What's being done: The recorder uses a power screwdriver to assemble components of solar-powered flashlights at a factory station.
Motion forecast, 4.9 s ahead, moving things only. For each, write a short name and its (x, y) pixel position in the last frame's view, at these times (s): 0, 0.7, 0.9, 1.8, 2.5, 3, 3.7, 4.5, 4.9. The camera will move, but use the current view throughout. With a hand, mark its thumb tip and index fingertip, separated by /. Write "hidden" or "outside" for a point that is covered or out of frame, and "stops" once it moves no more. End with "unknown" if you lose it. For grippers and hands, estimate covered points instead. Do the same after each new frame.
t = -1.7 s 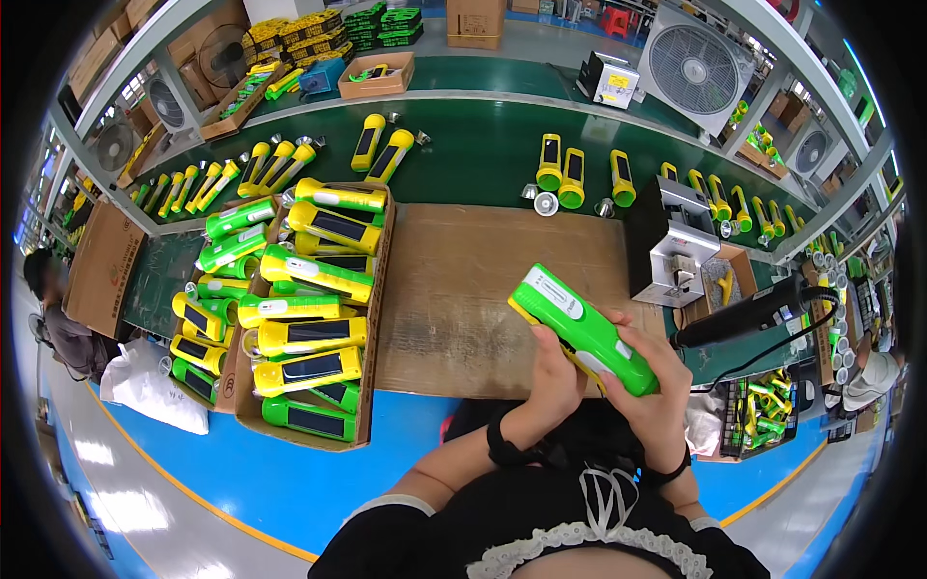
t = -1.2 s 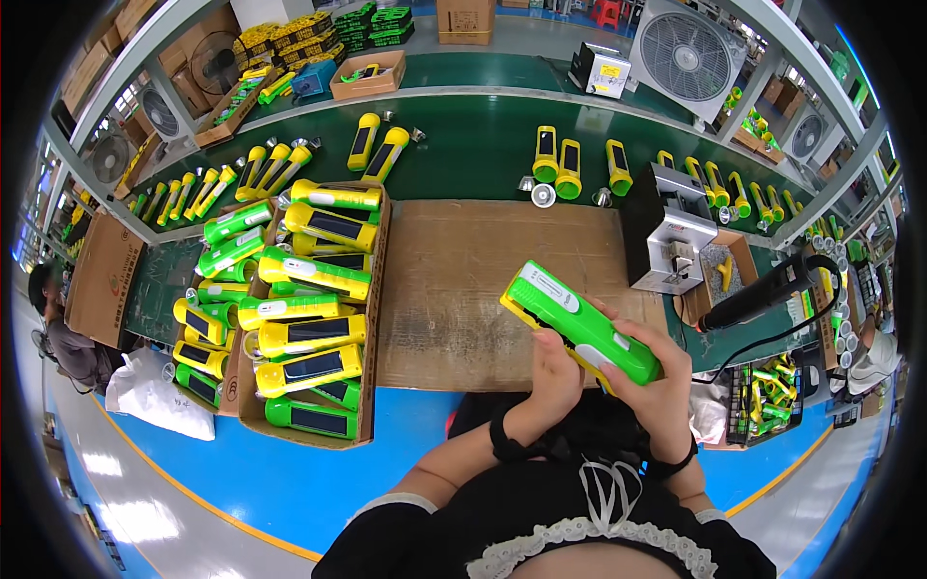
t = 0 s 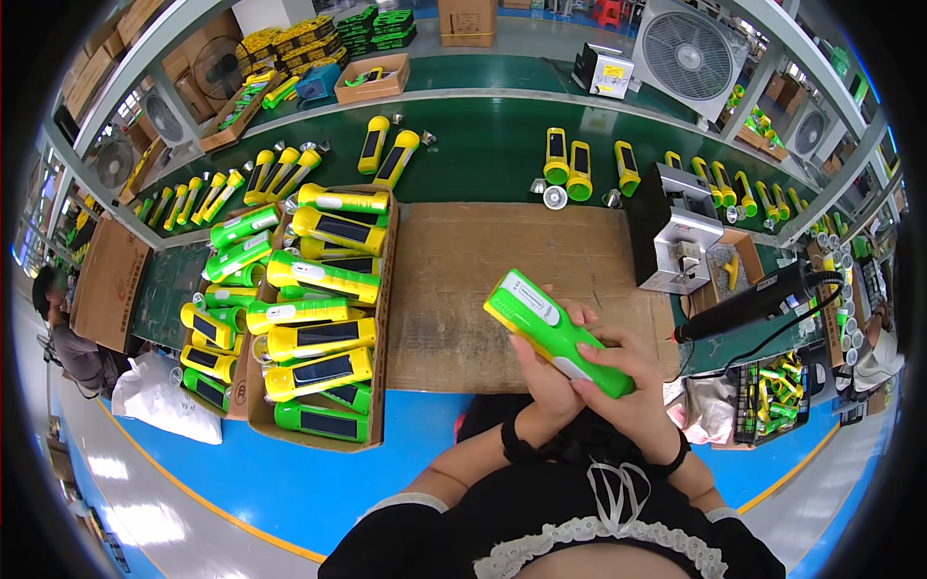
yellow and green solar flashlight: (558, 333) (561, 328) (562, 330) (566, 328) (540, 317) (557, 325) (567, 328) stops
black power screwdriver: (744, 307) (744, 307) (744, 307) (744, 307) (744, 307) (790, 227) (751, 187) (699, 254) (701, 248)
left hand: (506, 334)/(553, 291) (550, 307)/(543, 292) (551, 308)/(543, 295) (530, 339)/(522, 298) (536, 367)/(543, 319) (555, 340)/(572, 326) (604, 340)/(603, 307) (608, 339)/(606, 307) (615, 336)/(612, 307)
right hand: (578, 385)/(583, 348) (595, 388)/(583, 343) (588, 402)/(582, 344) (603, 342)/(595, 319) (727, 285)/(778, 269) (725, 261)/(741, 229) (726, 241)/(743, 211) (670, 306)/(693, 275) (667, 298)/(686, 269)

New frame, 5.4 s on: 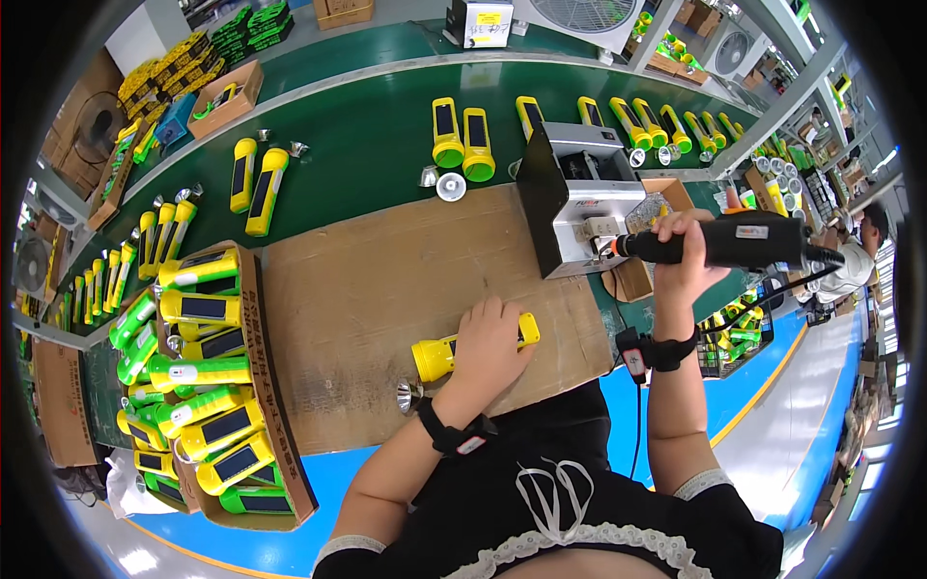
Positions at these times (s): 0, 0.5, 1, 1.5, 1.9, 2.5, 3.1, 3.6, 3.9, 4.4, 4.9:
black power screwdriver: (716, 243) (698, 254) (660, 293) (613, 275) (636, 268) (677, 195) (601, 339) (594, 331) (599, 329) (596, 324) (582, 324)
left hand: (531, 342)/(521, 315) (537, 353)/(529, 321) (537, 353)/(529, 323) (534, 350)/(523, 319) (533, 348)/(523, 318) (506, 355)/(493, 335) (465, 366)/(451, 331) (470, 367)/(455, 332) (468, 364)/(453, 331) (475, 367)/(454, 332) (465, 361)/(452, 331)
right hand: (688, 222)/(726, 189) (656, 248)/(681, 197) (598, 299)/(629, 243) (554, 296)/(573, 255) (592, 278)/(622, 228) (648, 204)/(671, 165) (526, 375)/(560, 311) (507, 364)/(540, 301) (518, 365)/(551, 299) (510, 358)/(546, 296) (495, 358)/(528, 298)

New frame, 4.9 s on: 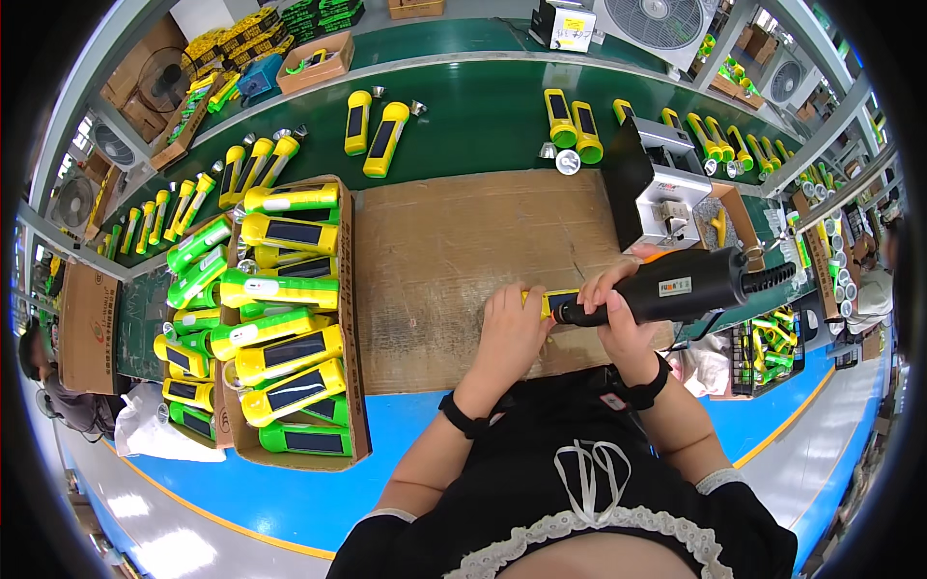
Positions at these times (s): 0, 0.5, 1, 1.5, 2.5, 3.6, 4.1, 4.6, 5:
yellow and green solar flashlight: (552, 307) (551, 304) (548, 306) (548, 306) (580, 301) (571, 304) (551, 310) (555, 308) (563, 302)
black power screwdriver: (660, 291) (653, 286) (651, 290) (615, 295) (743, 195) (743, 232) (657, 263) (641, 254) (581, 216)
left hand: (548, 320)/(542, 287) (550, 320)/(545, 288) (549, 328)/(544, 290) (543, 326)/(540, 288) (530, 335)/(531, 297) (539, 332)/(535, 293) (540, 334)/(537, 293) (540, 332)/(538, 291) (531, 322)/(531, 282)
right hand: (601, 294)/(633, 245) (589, 292)/(621, 241) (593, 293)/(626, 246) (550, 312)/(567, 266) (708, 200)/(724, 166) (712, 226)/(728, 186) (589, 279)/(618, 221) (579, 269)/(605, 218) (537, 259)/(544, 213)

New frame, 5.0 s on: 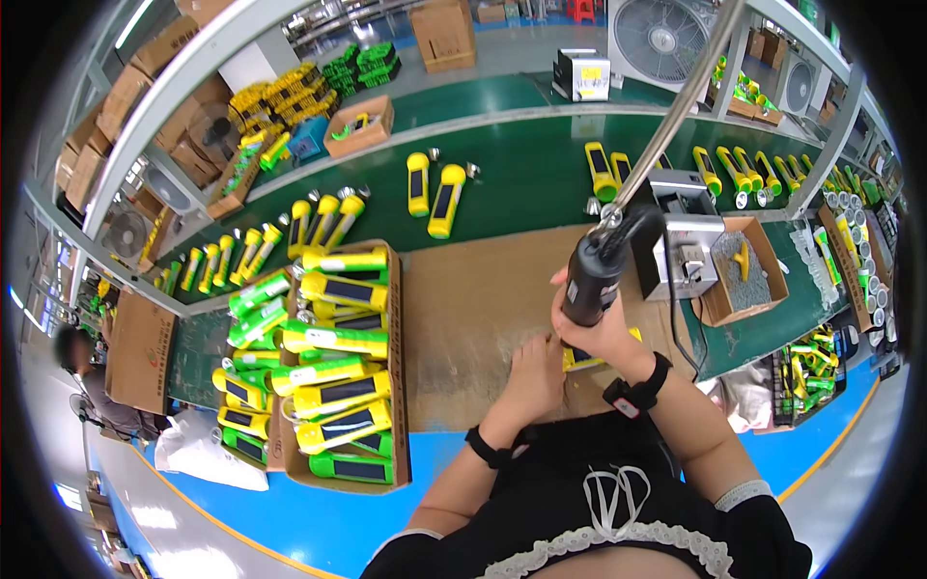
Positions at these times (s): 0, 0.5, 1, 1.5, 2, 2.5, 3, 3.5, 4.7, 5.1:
yellow and green solar flashlight: (584, 355) (558, 309) (567, 182) stops
black power screwdriver: (592, 279) (725, 310) (796, 361) (795, 342) (746, 230) (780, 298) (750, 340) (718, 323) (724, 328) (729, 329)
yellow and green solar flashlight: (446, 200) (446, 200) (429, 220) (473, 182) (523, 369) (546, 353) (598, 362) stops
yellow and green solar flashlight: (419, 184) (419, 184) (419, 184) (438, 186) (468, 345) (483, 327) stops
left hand: (561, 374)/(560, 337) (521, 339)/(498, 317) (462, 198)/(434, 198) (470, 196)/(441, 192) (522, 369)/(477, 367) (508, 387)/(532, 370) (620, 369)/(607, 344) (626, 371)/(613, 345) (631, 366)/(625, 338) (631, 367)/(632, 339)
right hand: (556, 319)/(560, 279) (676, 325)/(702, 274) (763, 352)/(791, 328) (760, 328)/(785, 301) (713, 243)/(728, 218) (741, 313)/(756, 270) (703, 348)/(727, 303) (676, 328)/(697, 291) (685, 321)/(715, 288) (689, 321)/(720, 290)

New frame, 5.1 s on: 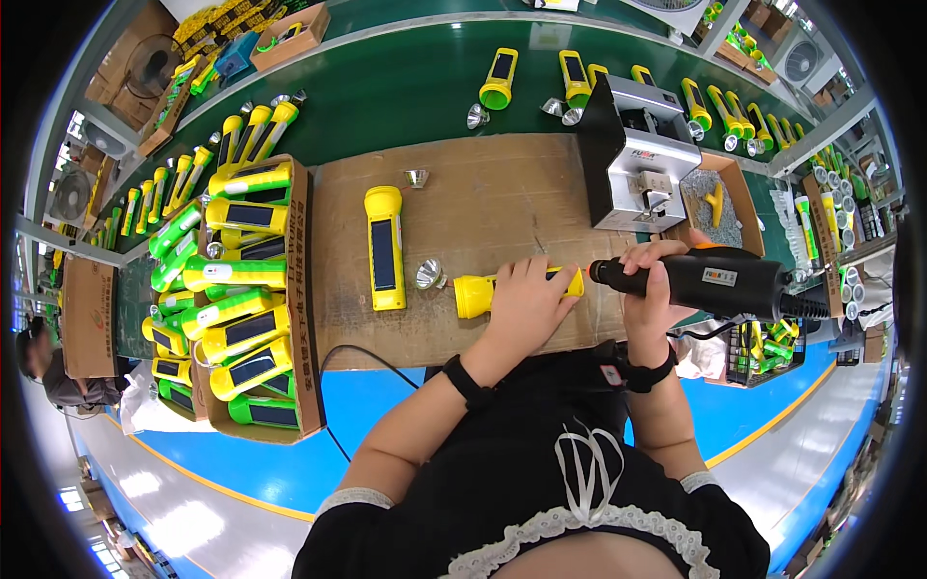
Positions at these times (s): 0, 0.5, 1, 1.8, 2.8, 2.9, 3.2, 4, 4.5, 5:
black power screwdriver: (698, 281) (661, 209) (689, 231) (740, 175) (681, 293) (680, 293) (673, 279) (736, 171) (640, 327) (596, 305)
left hand: (571, 300)/(574, 267) (571, 305)/(566, 267) (567, 301)/(563, 266) (578, 300)/(574, 266) (577, 300)/(570, 269) (577, 301)/(571, 270) (578, 298)/(575, 268) (504, 310)/(495, 277) stops
right hand: (647, 261)/(691, 229) (605, 228)/(619, 187) (630, 231)/(662, 169) (703, 171)/(724, 136) (624, 287)/(660, 243) (620, 288)/(657, 244) (615, 277)/(650, 235) (698, 170)/(717, 135) (561, 323)/(609, 257) (513, 304)/(539, 253)

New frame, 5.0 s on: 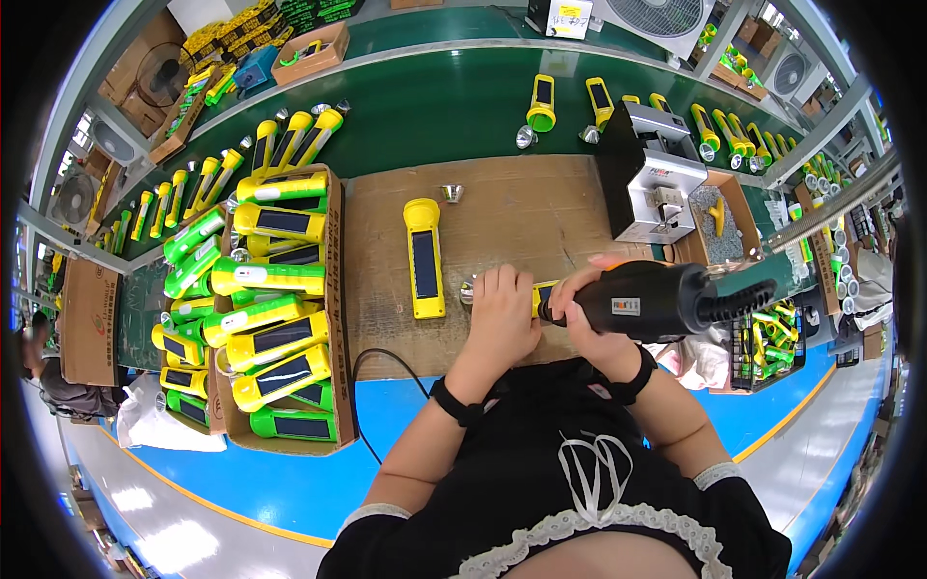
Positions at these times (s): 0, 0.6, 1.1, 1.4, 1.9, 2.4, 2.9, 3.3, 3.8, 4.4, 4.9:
black power screwdriver: (634, 301) (742, 282) (739, 188) (728, 199) (751, 202) (762, 224) (648, 231) (642, 234) (637, 243) (640, 241) (658, 238)
left hand: (534, 314)/(530, 288) (537, 320)/(532, 287) (528, 323)/(523, 291) (529, 323)/(517, 289) (532, 321)/(518, 287) (538, 320)/(519, 287) (545, 314)/(528, 286) (545, 309)/(528, 285) (544, 300)/(528, 287) (541, 294)/(529, 287) (553, 295)/(534, 287)
right hand: (559, 306)/(585, 258) (689, 273)/(725, 220) (708, 177)/(731, 161) (697, 199)/(715, 169) (718, 184)/(745, 165) (732, 214)/(750, 179) (587, 249)/(606, 193) (585, 254)/(605, 200) (577, 257)/(601, 205) (579, 253)/(604, 203) (598, 248)/(626, 196)

